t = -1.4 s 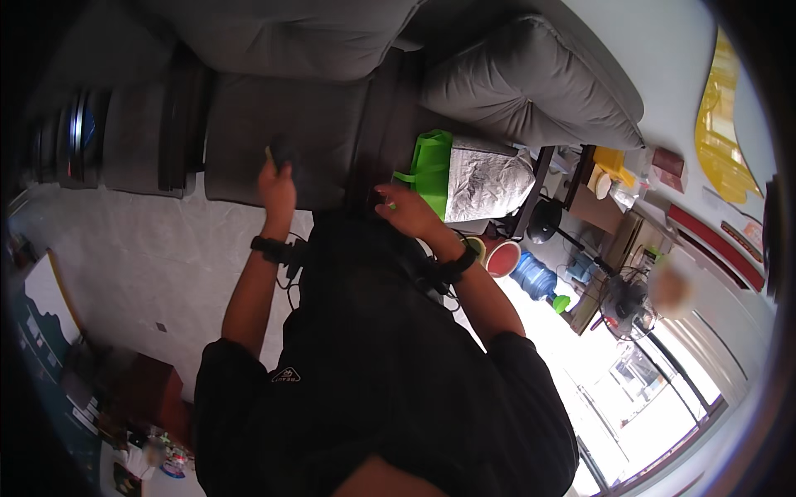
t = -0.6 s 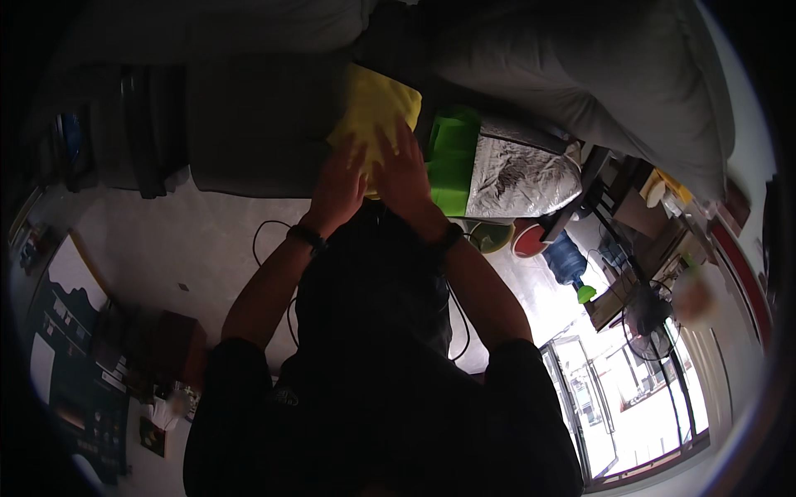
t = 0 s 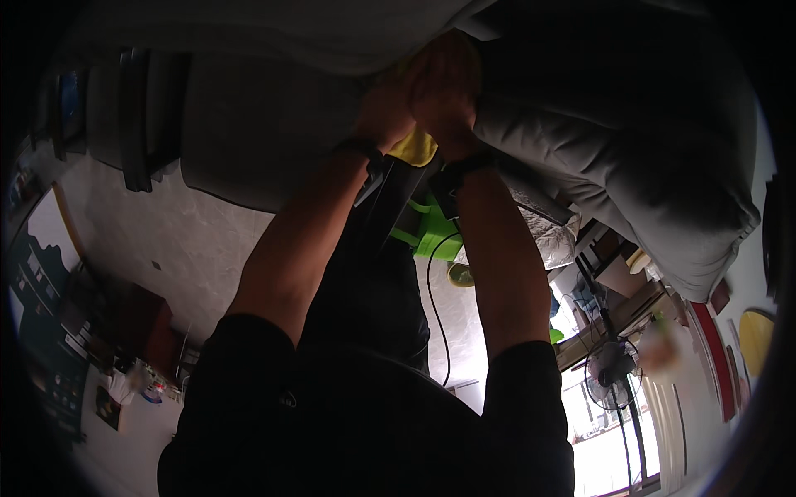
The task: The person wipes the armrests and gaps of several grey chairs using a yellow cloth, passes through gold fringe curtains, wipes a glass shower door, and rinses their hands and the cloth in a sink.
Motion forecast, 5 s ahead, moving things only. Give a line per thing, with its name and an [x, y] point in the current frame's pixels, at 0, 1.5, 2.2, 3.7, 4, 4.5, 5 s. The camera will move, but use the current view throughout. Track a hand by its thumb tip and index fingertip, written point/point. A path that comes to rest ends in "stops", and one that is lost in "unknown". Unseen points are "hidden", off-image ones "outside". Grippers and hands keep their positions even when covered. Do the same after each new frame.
yellow and grey cloth: [417, 124] [350, 220] [391, 287] [525, 290] [506, 277] [570, 222] [601, 184]
left hand: [420, 95]/[421, 57] [329, 237]/[332, 226] [388, 287]/[384, 291] [515, 286]/[510, 280] [509, 283]/[507, 273] [571, 243]/[567, 228] [609, 196]/[594, 182]
right hand: [423, 73]/[433, 43] [344, 266]/[345, 243] [395, 291]/[395, 268] [539, 302]/[542, 293] [503, 284]/[506, 280] [565, 230]/[574, 223] [600, 184]/[608, 172]

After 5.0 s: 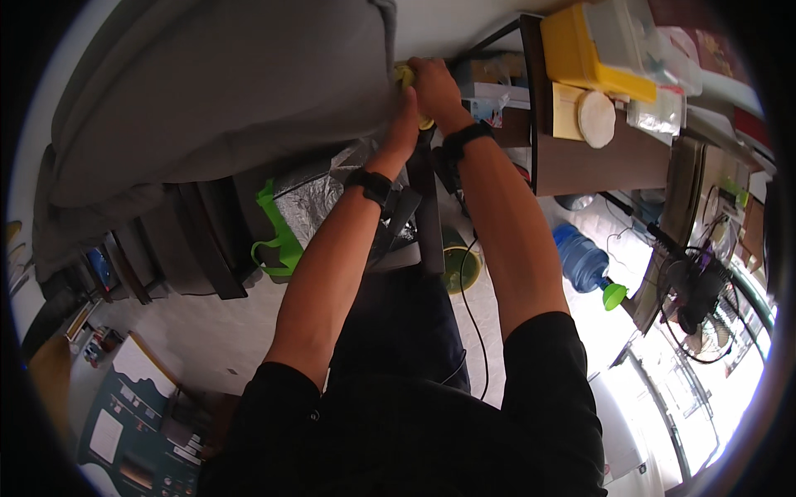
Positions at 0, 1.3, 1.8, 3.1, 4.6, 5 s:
yellow and grey cloth: [408, 84] [361, 369] [269, 418] [168, 427] [167, 367] [148, 326]
left hand: [409, 86]/[415, 90] [365, 382]/[359, 361] [274, 424]/[267, 414] [170, 431]/[167, 428] [166, 376]/[161, 368] [151, 336]/[149, 332]
right hand: [408, 86]/[409, 65] [464, 303]/[463, 292] [308, 400]/[296, 386] [130, 433]/[110, 406] [166, 361]/[164, 355] [146, 318]/[143, 314]

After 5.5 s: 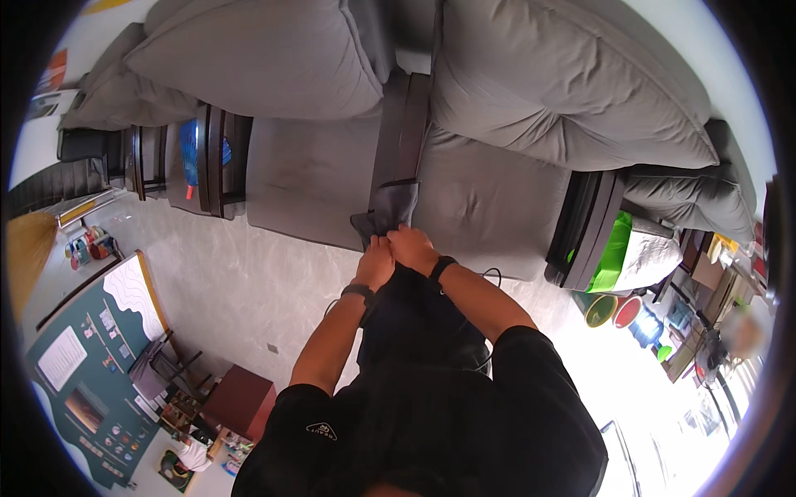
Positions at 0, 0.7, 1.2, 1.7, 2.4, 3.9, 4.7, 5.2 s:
yellow and grey cloth: [388, 209] [403, 112] [411, 124] [393, 226] [356, 290] [202, 268] [164, 235] [190, 217]
left hand: [391, 253]/[387, 243] [418, 123]/[415, 125] [419, 118]/[409, 117] [405, 266]/[401, 264] [344, 303]/[339, 301] [201, 276]/[205, 282] [180, 255]/[176, 228] [191, 230]/[196, 217]
right hand: [393, 247]/[395, 240] [407, 107]/[413, 86] [407, 96]/[407, 82] [402, 253]/[387, 226] [385, 287]/[379, 275] [201, 266]/[208, 261] [156, 235]/[153, 229] [173, 205]/[179, 197]

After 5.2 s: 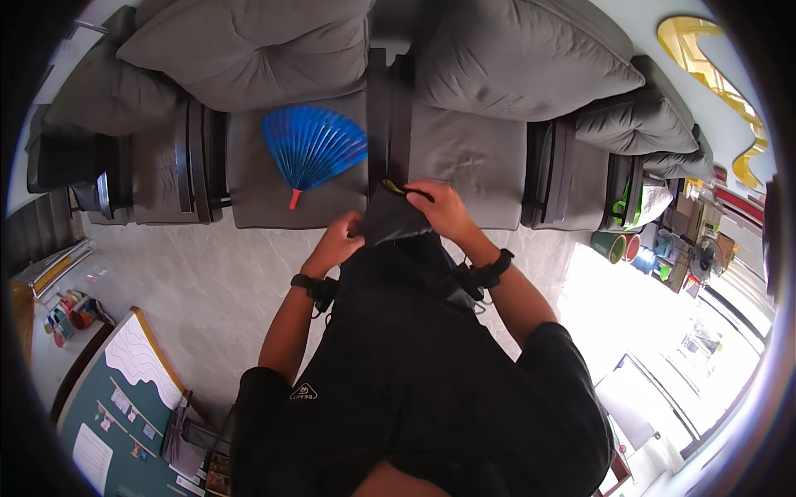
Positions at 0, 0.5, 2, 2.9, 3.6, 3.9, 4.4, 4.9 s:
yellow and grey cloth: [396, 215] [387, 172] [388, 54] [386, 120] [387, 186] [375, 231] [343, 321] [306, 320]
left hand: [361, 239]/[362, 221] [359, 196]/[356, 187] [392, 84]/[390, 61] [391, 144]/[386, 120] [379, 216]/[386, 198] [368, 250]/[373, 238] [337, 323]/[338, 318] [307, 328]/[306, 321]
right hand: [409, 195]/[407, 186] [408, 148]/[408, 128] [391, 77]/[393, 58] [389, 142]/[394, 119] [382, 220]/[393, 198] [375, 252]/[380, 233] [349, 318]/[346, 313] [310, 320]/[294, 311]

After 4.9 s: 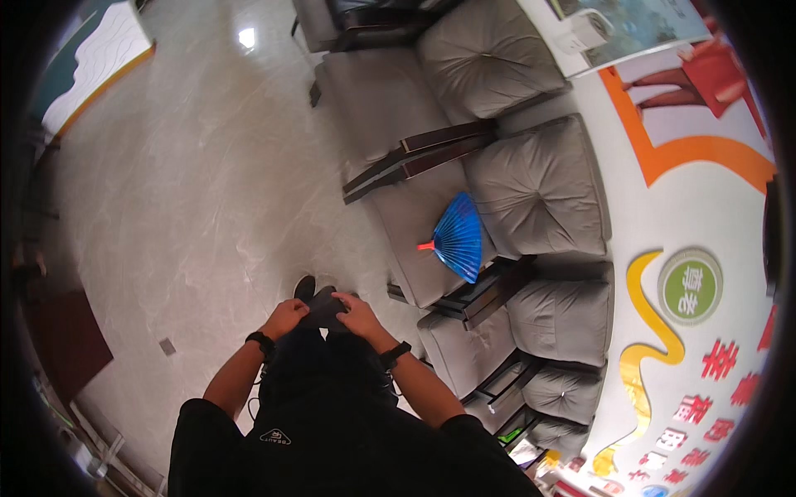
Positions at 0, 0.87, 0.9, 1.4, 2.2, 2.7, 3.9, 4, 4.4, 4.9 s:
yellow and grey cloth: [323, 308] [413, 170] [411, 166] [378, 177] [417, 168] [456, 154] [477, 142] [471, 143] [429, 164] [399, 183]
left hand: [307, 313]/[307, 307] [395, 203]/[396, 175] [393, 192]/[393, 171] [371, 157]/[379, 155] [399, 164]/[413, 155] [443, 157]/[454, 149] [468, 142]/[480, 136] [457, 145]/[470, 137] [407, 163]/[426, 154] [386, 176]/[389, 176]
right hand: [341, 315]/[334, 293] [419, 179]/[410, 166] [418, 176]/[408, 163] [386, 193]/[379, 191] [397, 180]/[412, 172] [440, 159]/[458, 159] [455, 151]/[472, 142] [446, 152]/[470, 147] [393, 168]/[422, 161] [360, 189]/[393, 177]

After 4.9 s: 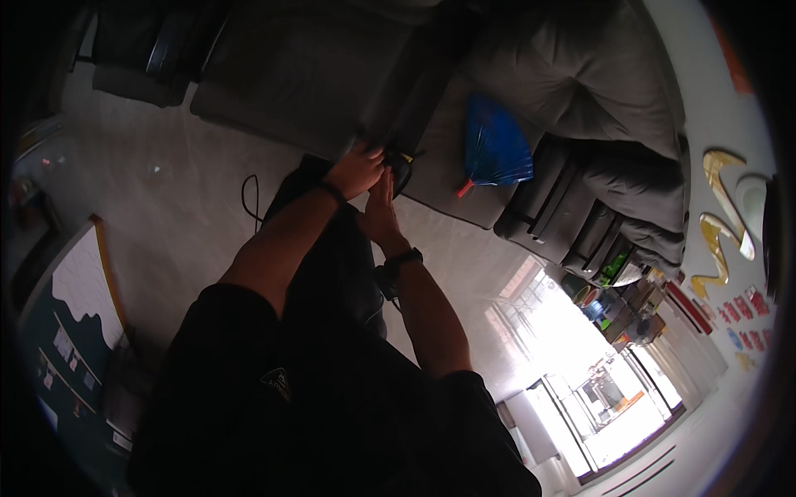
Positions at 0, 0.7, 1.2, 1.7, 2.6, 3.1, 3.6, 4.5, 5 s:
yellow and grey cloth: [393, 166] [298, 218] [180, 195] [159, 180] [142, 127] [135, 109] [149, 101] [196, 45] outside
left hand: [375, 174]/[377, 165] [287, 218]/[282, 208] [177, 202]/[188, 186] [142, 178]/[154, 180] [131, 152]/[125, 161] [121, 139]/[132, 118] [129, 111]/[134, 107] [176, 81]/[189, 52] [221, 13]/outside
right hand: [362, 209]/[382, 170] [390, 271]/[385, 262] [239, 210]/[255, 181] [162, 181]/[173, 165] [132, 111]/[139, 113] [139, 90]/[150, 91] [155, 99]/[160, 99] [178, 89]/[190, 61] [211, 3]/outside

